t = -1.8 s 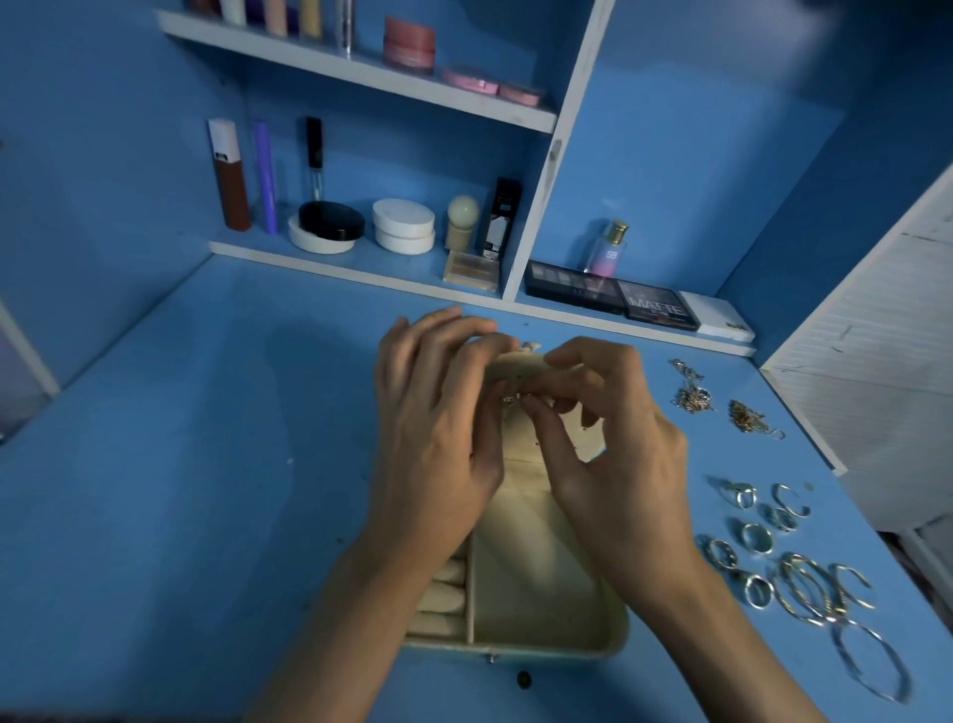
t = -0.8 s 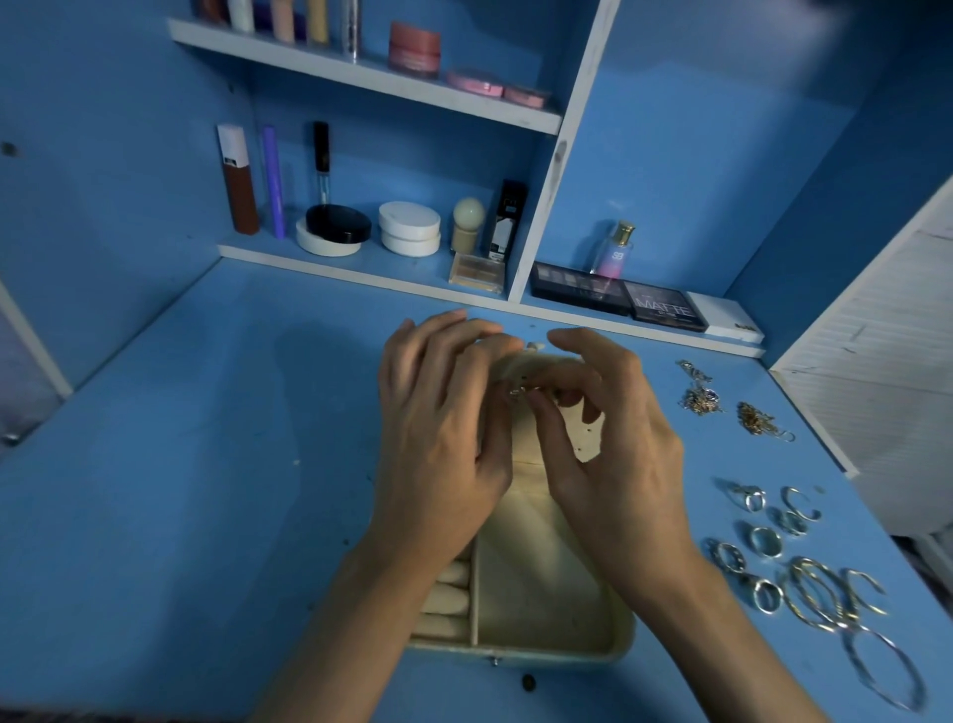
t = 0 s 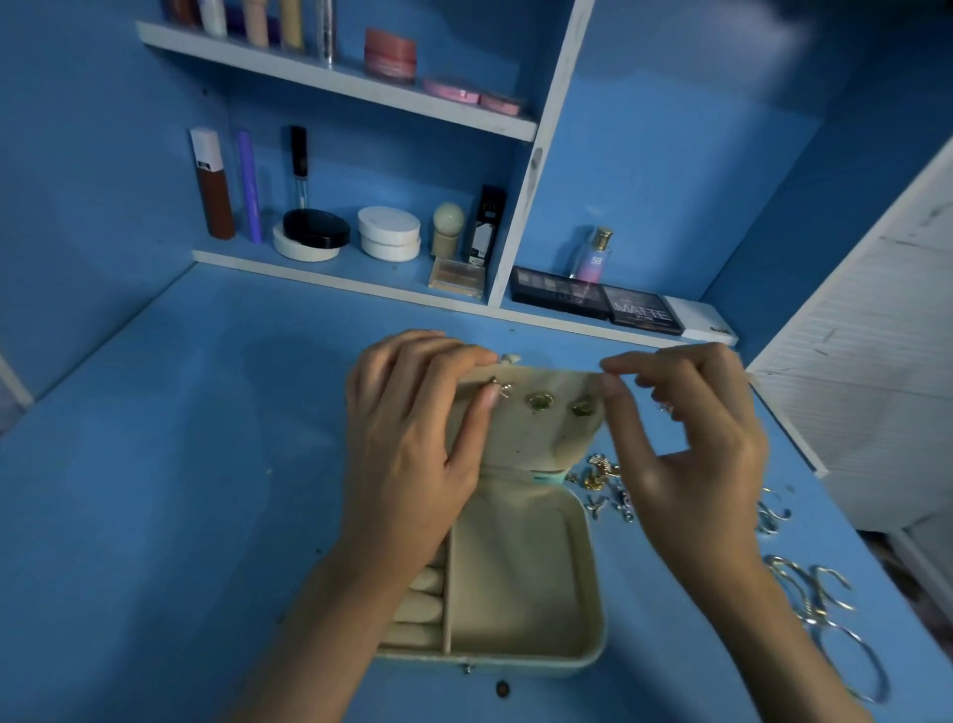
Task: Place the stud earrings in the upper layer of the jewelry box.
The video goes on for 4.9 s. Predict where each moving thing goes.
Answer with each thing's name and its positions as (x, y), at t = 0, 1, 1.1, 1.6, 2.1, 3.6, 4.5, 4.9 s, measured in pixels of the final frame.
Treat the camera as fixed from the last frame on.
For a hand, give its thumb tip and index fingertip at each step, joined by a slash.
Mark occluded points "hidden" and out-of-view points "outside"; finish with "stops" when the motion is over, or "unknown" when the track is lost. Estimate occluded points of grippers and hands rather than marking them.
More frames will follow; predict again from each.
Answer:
cream perforated earring panel of the jewelry box: (500, 420) (507, 414) (507, 414) (508, 415) (508, 415) (507, 416) (507, 416) (507, 448)
starfish stud earring: (500, 389) (495, 387) (494, 386) (494, 387) (495, 386) (495, 385) (494, 385) (505, 433)
left hand: (485, 376)/(478, 356) (480, 373)/(477, 347) (480, 372)/(478, 346) (480, 372)/(478, 346) (480, 372)/(475, 343) (482, 371)/(476, 343) (484, 374)/(478, 345) (495, 420)/(486, 397)
right hand: (611, 371)/(605, 365) (615, 412)/(617, 415) (616, 414)/(619, 418) (620, 432)/(619, 432) (628, 434)/(618, 428) (618, 439)/(620, 439) (618, 429)/(617, 431) (590, 388)/(588, 390)

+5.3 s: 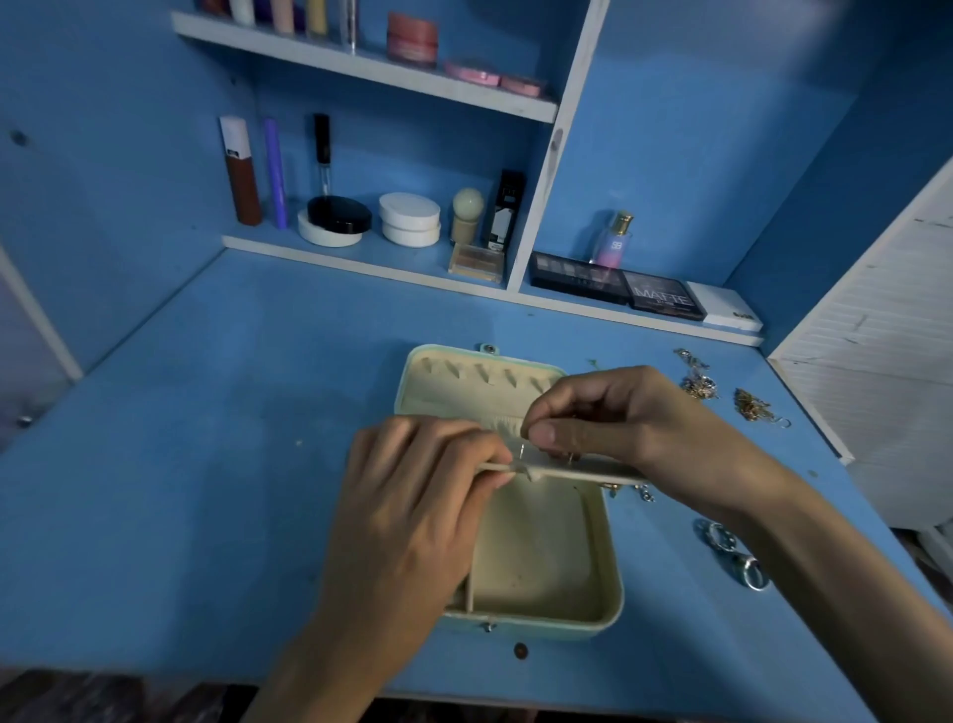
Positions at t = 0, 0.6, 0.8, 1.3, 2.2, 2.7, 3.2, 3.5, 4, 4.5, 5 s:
cream perforated earring panel of the jewelry box: (524, 468) (522, 473) (523, 477) (526, 475) (525, 457) (516, 382) (507, 374) stops
left hand: (511, 452)/(500, 451) (503, 452)/(497, 453) (502, 453)/(495, 456) (501, 454)/(494, 453) (505, 451)/(499, 449) (508, 333)/(498, 309) (488, 320)/(476, 289) (482, 325)/(480, 295) stops
right hand: (532, 438)/(522, 447) (524, 451)/(512, 456) (520, 462)/(509, 466) (523, 467)/(511, 468) (569, 387)/(552, 395) (660, 417)/(632, 429) (673, 418)/(655, 421) (680, 446)/(651, 430) (654, 443)/(648, 430) (633, 454)/(619, 441) (632, 447)/(622, 442)

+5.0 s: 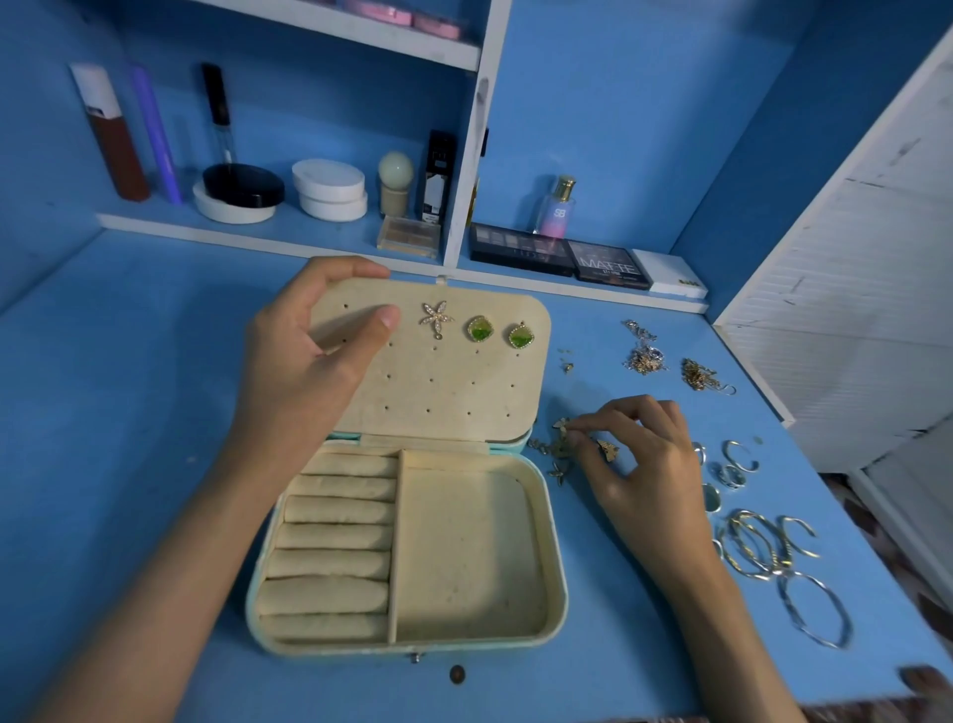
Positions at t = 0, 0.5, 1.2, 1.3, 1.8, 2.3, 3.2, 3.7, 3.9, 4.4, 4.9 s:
cream perforated earring panel of the jewelry box: (432, 361) (432, 360) (431, 361) (431, 361) (431, 362) (431, 362) (402, 373) (400, 376) (401, 376) (422, 366) (428, 364)
starfish stud earring: (558, 471) (558, 471) (558, 471) (558, 471) (578, 442) (536, 396) (384, 323) (391, 316) (399, 312) stops
left hand: (399, 305)/(395, 267) (397, 307)/(393, 266) (398, 304)/(394, 265) (396, 304)/(392, 265) (398, 304)/(394, 265) (374, 299)/(392, 279) (364, 299)/(393, 274) (378, 305)/(393, 275) (390, 311)/(395, 273) (403, 313)/(394, 278) (399, 313)/(391, 279)
right hand: (577, 430)/(568, 425) (671, 435)/(632, 417) (603, 446)/(570, 443) (593, 458)/(566, 453) (589, 446)/(577, 447) (544, 412)/(532, 382) (397, 321)/(389, 323) (394, 312)/(408, 312) (402, 307)/(418, 303) (496, 315)/(481, 299) (602, 385)/(588, 378)

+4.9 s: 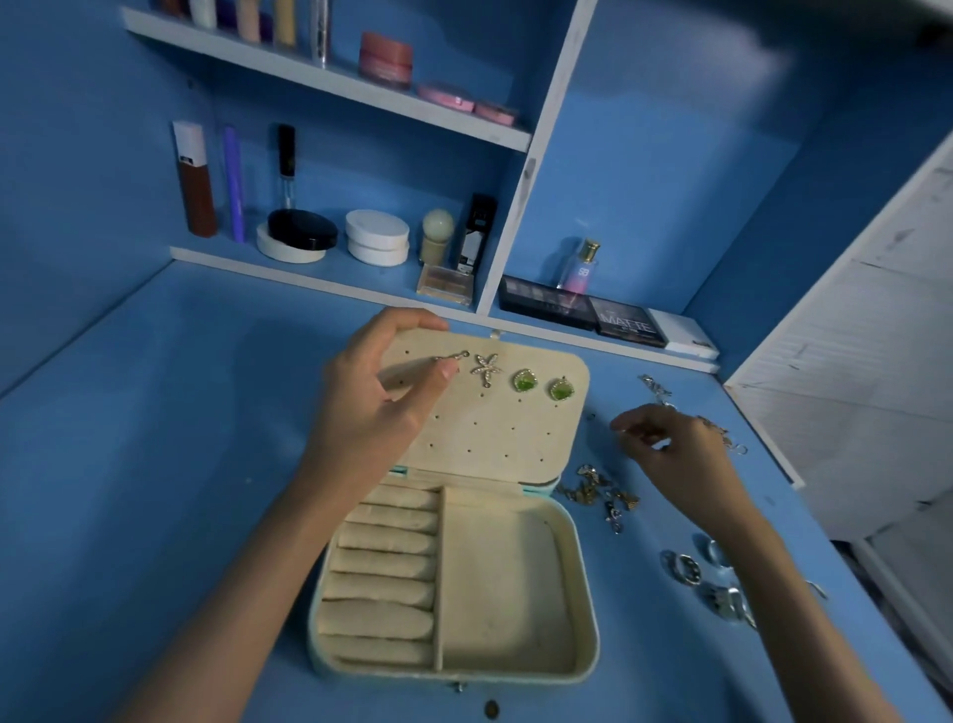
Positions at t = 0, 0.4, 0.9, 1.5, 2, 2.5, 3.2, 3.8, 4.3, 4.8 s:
cream perforated earring panel of the jewelry box: (476, 408) (476, 406) (478, 405) (478, 405) (477, 406) (489, 443) (477, 524) (477, 530) stops
starfish stud earring: (484, 367) (484, 368) (485, 367) (484, 366) (486, 367) (498, 427) hidden hidden hidden hidden
starfish stud earring: (451, 358) (453, 357) (454, 356) (454, 356) (455, 357) (461, 420) hidden hidden hidden hidden
left hand: (454, 360)/(450, 331) (454, 363)/(452, 330) (454, 362)/(453, 330) (454, 362)/(452, 328) (457, 360)/(451, 327) (463, 421)/(448, 381) (417, 514)/(411, 504) stops
right hand: (624, 437)/(611, 430) (604, 413)/(599, 406) (592, 402)/(590, 406) (581, 428)/(581, 426) (590, 425)/(588, 418) (595, 399)/(591, 407) (451, 491)/(443, 506) (443, 497)/(440, 509) (450, 495)/(440, 505) (450, 510)/(434, 513)

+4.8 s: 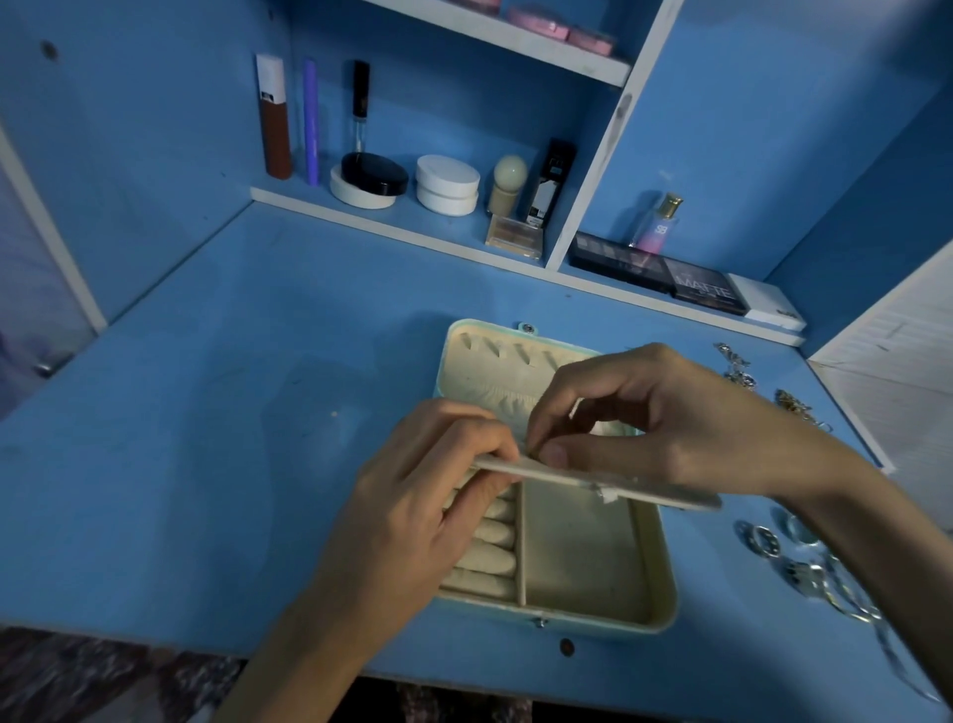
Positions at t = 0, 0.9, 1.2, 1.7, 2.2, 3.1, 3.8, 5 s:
cream perforated earring panel of the jewelry box: (578, 479) (579, 455) (585, 415) (570, 356) (583, 368) (588, 443) (594, 435) (590, 432)
starfish stud earring: hidden hidden (596, 420) (583, 320) (593, 342) hidden hidden hidden
starfish stud earring: hidden hidden hidden (543, 309) (558, 325) hidden hidden hidden
left hand: (512, 449)/(509, 447) (517, 451)/(506, 441) (543, 399)/(524, 384) (524, 303)/(515, 267) (565, 331)/(523, 292) (598, 444)/(537, 420) (590, 443)/(529, 419) (590, 438)/(527, 413)
right hand: (543, 453)/(529, 454) (624, 389)/(598, 385) (724, 389)/(688, 391) (714, 415)/(690, 413) (725, 395)/(715, 380) (584, 433)/(592, 446) (663, 389)/(659, 381) (680, 359)/(667, 356)

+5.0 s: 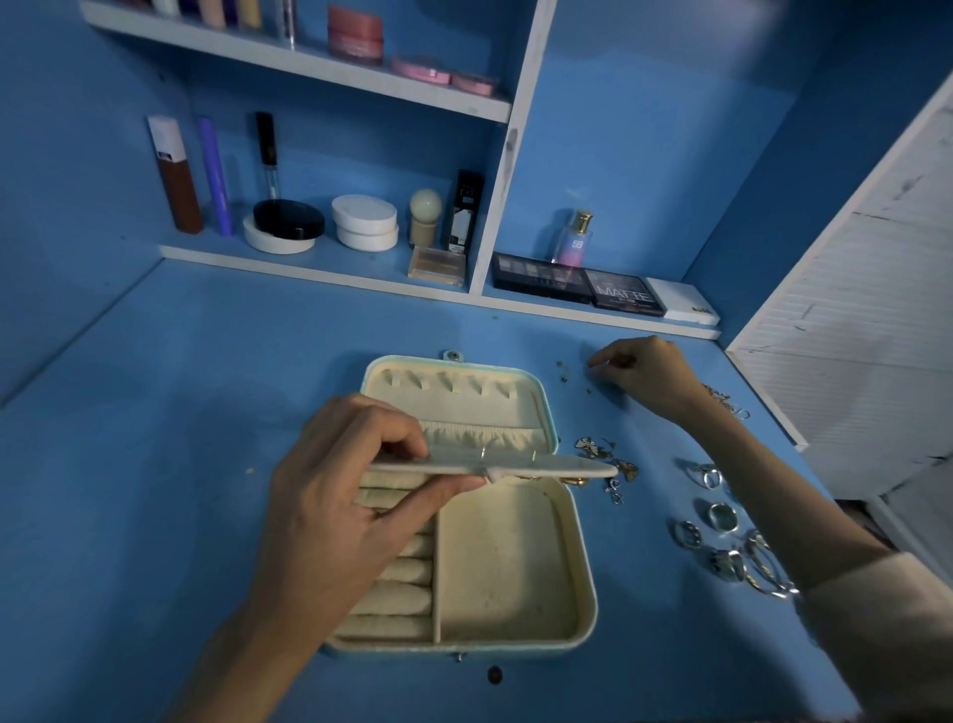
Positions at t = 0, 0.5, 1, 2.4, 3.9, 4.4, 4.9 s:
right hand: (603, 367)/(591, 365) (584, 360)/(569, 363) (580, 367)/(576, 372) (570, 371)/(573, 374) (593, 395)/(591, 395) (597, 404)/(594, 399) (602, 399)/(598, 398)

